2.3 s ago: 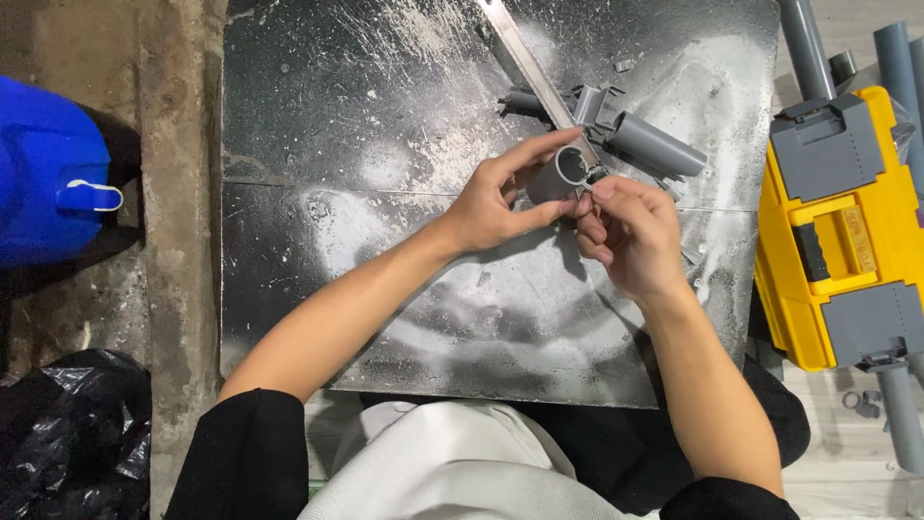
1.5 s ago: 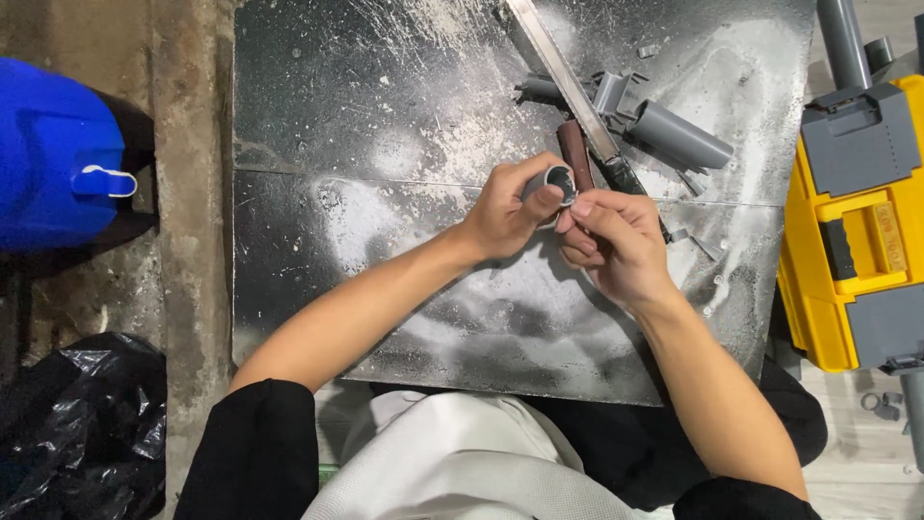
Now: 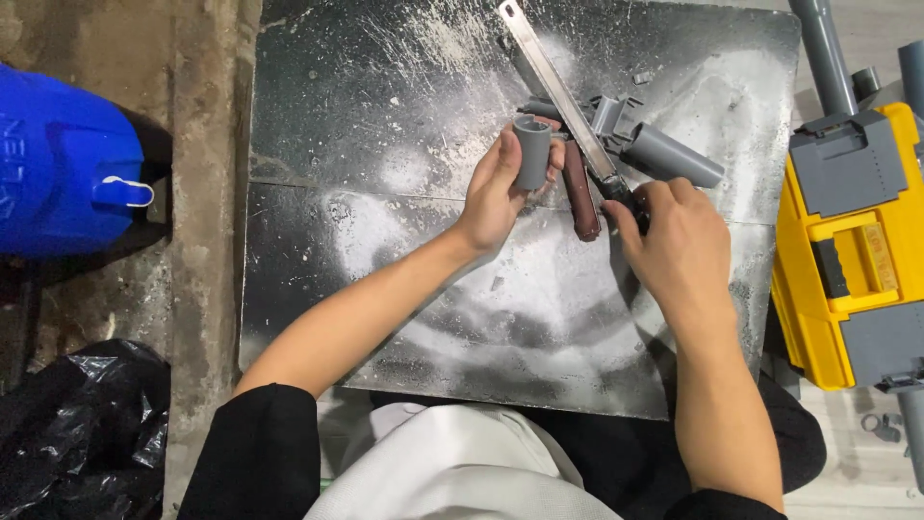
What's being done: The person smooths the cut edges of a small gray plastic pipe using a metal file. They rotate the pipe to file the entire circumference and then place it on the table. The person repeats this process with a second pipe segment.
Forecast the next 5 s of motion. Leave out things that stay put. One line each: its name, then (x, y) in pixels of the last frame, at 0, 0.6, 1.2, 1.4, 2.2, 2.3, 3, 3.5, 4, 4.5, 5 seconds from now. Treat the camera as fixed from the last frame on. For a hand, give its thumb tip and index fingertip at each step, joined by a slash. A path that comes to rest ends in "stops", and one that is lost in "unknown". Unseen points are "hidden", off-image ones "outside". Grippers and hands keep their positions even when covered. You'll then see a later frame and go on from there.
short gray plastic pipe: (530, 153) (544, 146) (557, 151) (526, 158) (499, 201) stops
long metal file with black handle: (572, 116) (583, 113) (589, 114) (555, 114) (516, 141) (516, 146) (506, 160) stops
left hand: (501, 132)/(557, 123) (535, 151)/(561, 115) (566, 168)/(563, 124) (523, 165)/(531, 129) (476, 171)/(507, 129) (504, 127)/(524, 113) (517, 118)/(498, 132) (515, 118)/(489, 138) (510, 118)/(481, 146) stops
right hand: (614, 207)/(646, 202) (604, 202)/(592, 194) (606, 200)/(588, 199) (579, 206)/(562, 208) (549, 229)/(542, 240) (548, 231)/(543, 241) (542, 234)/(538, 240) (540, 234)/(536, 240) (538, 232)/(532, 244) stops

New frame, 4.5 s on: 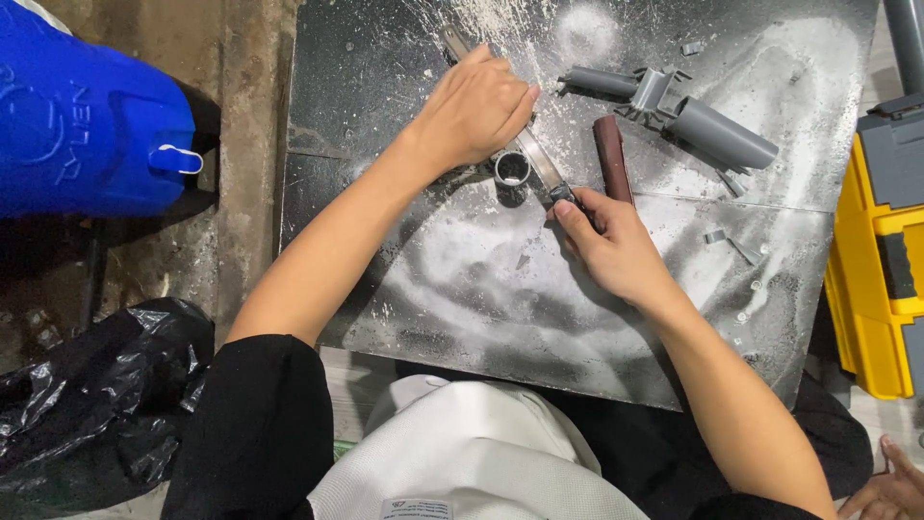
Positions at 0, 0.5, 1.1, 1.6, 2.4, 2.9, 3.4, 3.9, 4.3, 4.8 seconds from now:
short gray plastic pipe: (511, 175) (511, 175) (511, 175) (525, 154) (580, 169) (587, 185) (588, 191) (588, 184) (578, 145) (570, 141)
long metal file with black handle: (524, 137) (524, 138) (558, 100) (589, 92) (581, 78) stops
left hand: (532, 88)/(501, 118) (531, 88)/(502, 118) (510, 103)/(523, 36) (545, 175)/(549, 133) (585, 154)/(607, 130) (591, 175)/(617, 152) (594, 178)/(613, 158) (595, 177)/(613, 149) (584, 148)/(596, 107) (581, 142)/(597, 109)
right hand: (559, 207)/(547, 225) (559, 206)/(546, 224) (590, 195)/(578, 210) (629, 167)/(652, 141) (556, 220)/(618, 142) (571, 202)/(616, 170) (569, 215)/(620, 187) (564, 214)/(617, 173) (623, 169)/(650, 159) (621, 175)/(641, 169)

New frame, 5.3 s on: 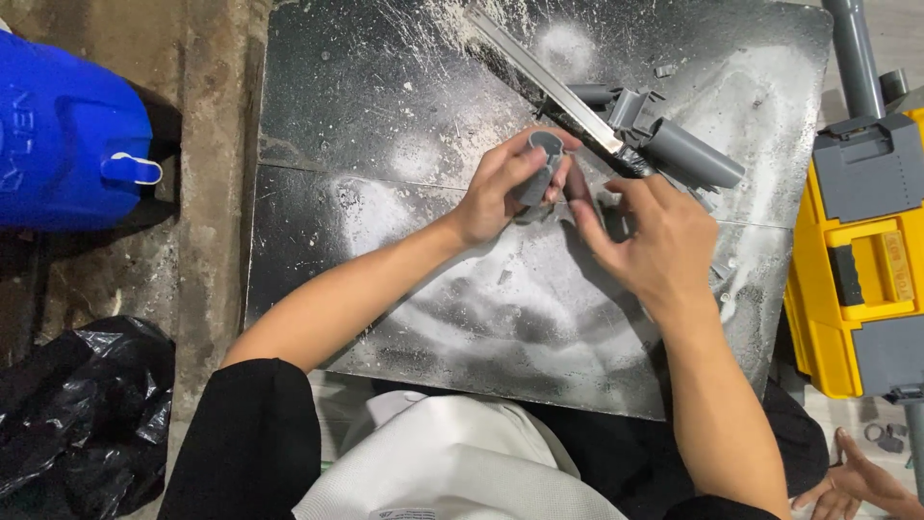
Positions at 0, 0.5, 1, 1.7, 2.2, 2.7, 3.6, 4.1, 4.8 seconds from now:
short gray plastic pipe: (539, 168) (530, 169) (546, 176) (552, 164) (550, 178) (552, 168) (513, 170) stops
long metal file with black handle: (570, 104) (572, 104) (570, 102) (570, 107) (623, 99) (596, 99) (551, 119) (515, 122) (511, 125)
left hand: (535, 150)/(576, 137) (554, 187)/(561, 173) (549, 190)/(579, 159) (562, 168)/(581, 138) (548, 161)/(585, 160) (570, 177)/(580, 126) (530, 193)/(525, 152) (521, 191)/(522, 181) (522, 183)/(519, 178)
right hand: (582, 203)/(612, 187) (638, 185)/(662, 172) (625, 179)/(650, 168) (615, 199)/(638, 181) (633, 183)/(609, 188) (598, 204)/(575, 208) (575, 208)/(557, 209) (542, 204)/(539, 208) (531, 205)/(537, 219)

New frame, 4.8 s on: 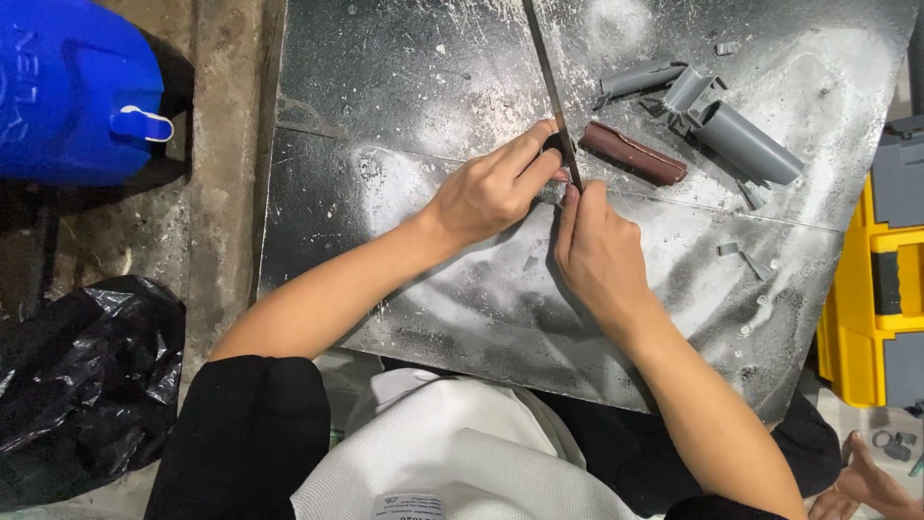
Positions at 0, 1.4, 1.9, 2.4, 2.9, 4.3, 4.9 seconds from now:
short gray plastic pipe: (556, 153) (561, 145) (560, 144) (560, 136) (539, 132) (581, 184) (609, 148)
long metal file with black handle: (554, 98) (555, 101) (550, 107) (554, 108) (540, 103) (742, 23) (712, 45)
left hand: (558, 164)/(555, 158) (549, 149)/(552, 150) (546, 149)/(550, 151) (542, 141)/(547, 143) (535, 138)/(542, 140) (591, 144)/(587, 158) (622, 170)/(625, 106)
right hand: (567, 189)/(571, 205) (565, 190)/(568, 209) (571, 200)/(575, 217) (570, 202)/(577, 220) (576, 195)/(585, 206) (684, 161)/(654, 174) (648, 194)/(619, 189)

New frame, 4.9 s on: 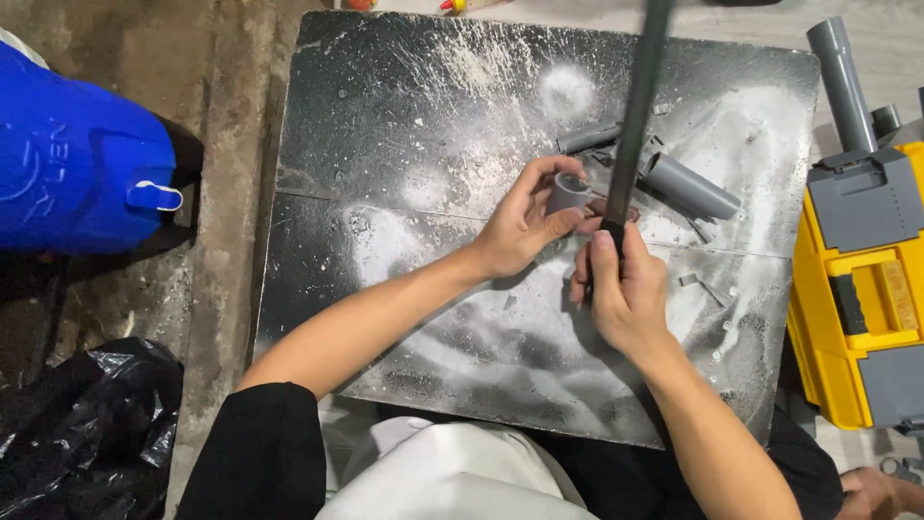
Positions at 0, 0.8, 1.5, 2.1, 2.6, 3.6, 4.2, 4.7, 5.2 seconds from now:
short gray plastic pipe: (567, 199) (565, 205) (562, 209) (565, 217) (555, 211) (543, 205) (555, 212) stops
long metal file with black handle: (635, 116) (591, 138) (582, 145) (593, 148) (581, 143) (568, 152) (585, 149) (590, 148) (589, 138)
left hand: (580, 217)/(577, 164) (569, 218)/(588, 177) (576, 220)/(583, 183) (576, 224)/(585, 201) (563, 206)/(580, 193) (548, 189)/(569, 182) (561, 205)/(574, 197) stops
right hand: (602, 236)/(579, 233) (589, 236)/(570, 246) (581, 237)/(572, 257) (587, 236)/(567, 259) (579, 240)/(559, 260) (562, 246)/(547, 266) (577, 241)/(560, 264) stops

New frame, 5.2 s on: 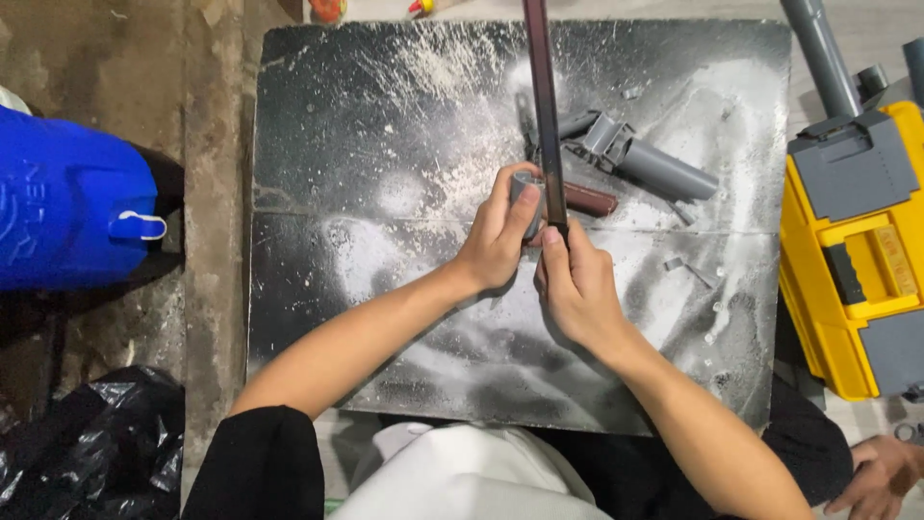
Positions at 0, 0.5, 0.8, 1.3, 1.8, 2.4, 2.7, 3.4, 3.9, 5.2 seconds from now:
long metal file with black handle: (547, 123) (609, 123) (556, 130) (549, 128) (542, 122) (547, 128) (560, 127) (567, 118) (546, 122) (543, 120)
left hand: (528, 190)/(545, 178) (520, 186)/(542, 175) (524, 190)/(546, 176) (527, 193)/(546, 178) (531, 192)/(542, 177) (531, 195)/(547, 186) (542, 203)/(554, 195) (522, 194)/(546, 185) (526, 194)/(545, 183) (524, 186)/(541, 175)
right hand: (550, 230)/(532, 254) (586, 224)/(553, 237) (555, 231)/(534, 248) (553, 230)/(532, 249) (550, 232)/(534, 249) (551, 234)/(536, 253) (555, 230)/(540, 251) (562, 226)/(546, 246) (549, 231)/(535, 248) (549, 230)/(536, 252)

